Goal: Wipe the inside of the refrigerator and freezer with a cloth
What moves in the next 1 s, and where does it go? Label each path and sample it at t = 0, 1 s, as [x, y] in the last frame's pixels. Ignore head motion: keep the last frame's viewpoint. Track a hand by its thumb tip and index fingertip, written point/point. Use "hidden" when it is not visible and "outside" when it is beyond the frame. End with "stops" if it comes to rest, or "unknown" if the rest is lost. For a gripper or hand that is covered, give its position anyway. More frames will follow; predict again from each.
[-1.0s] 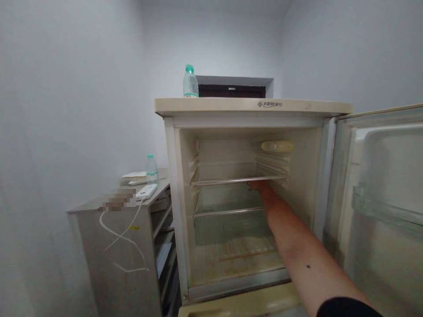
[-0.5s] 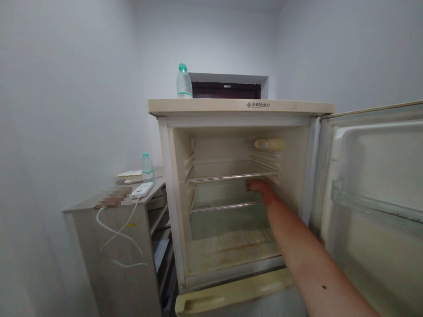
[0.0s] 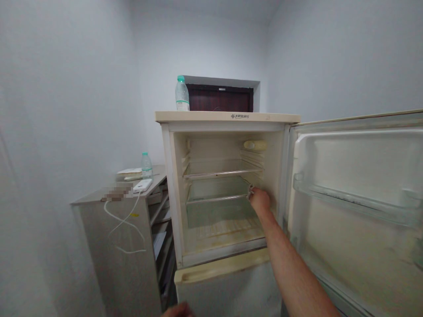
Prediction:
white cloth: [251, 191] [262, 205]
clear greenish plastic drawer: [219, 210] [228, 225]
left hand: [204, 270]/[204, 276] [234, 250]/[227, 241]
right hand: [252, 195]/[251, 194] [264, 193]/[262, 192]

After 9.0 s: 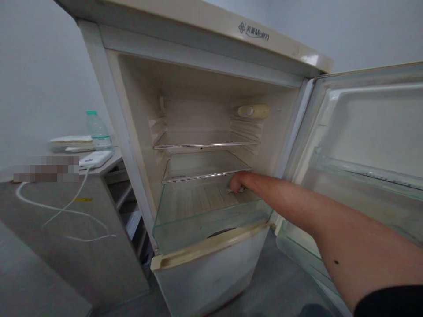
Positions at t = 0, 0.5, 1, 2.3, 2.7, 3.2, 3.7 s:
white cloth: hidden [247, 212] [260, 228] [231, 191] [246, 190] [174, 229] [231, 263]
clear greenish plastic drawer: [208, 210] [208, 210] [208, 210] [209, 182] stops

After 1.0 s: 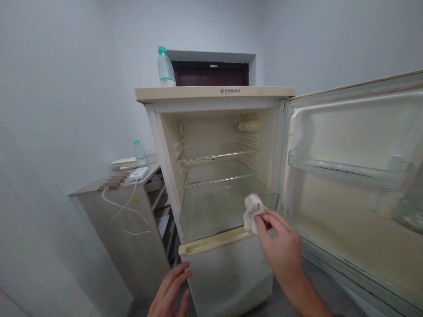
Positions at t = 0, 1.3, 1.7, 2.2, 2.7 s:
white cloth: [253, 213] [240, 194] [252, 192] [194, 223] [240, 251]
clear greenish plastic drawer: [225, 210] [220, 185] stops
right hand: [256, 214]/[251, 215] [239, 203]/[237, 191] [250, 200]/[248, 197] [198, 229]/[190, 227] [249, 265]/[239, 255]

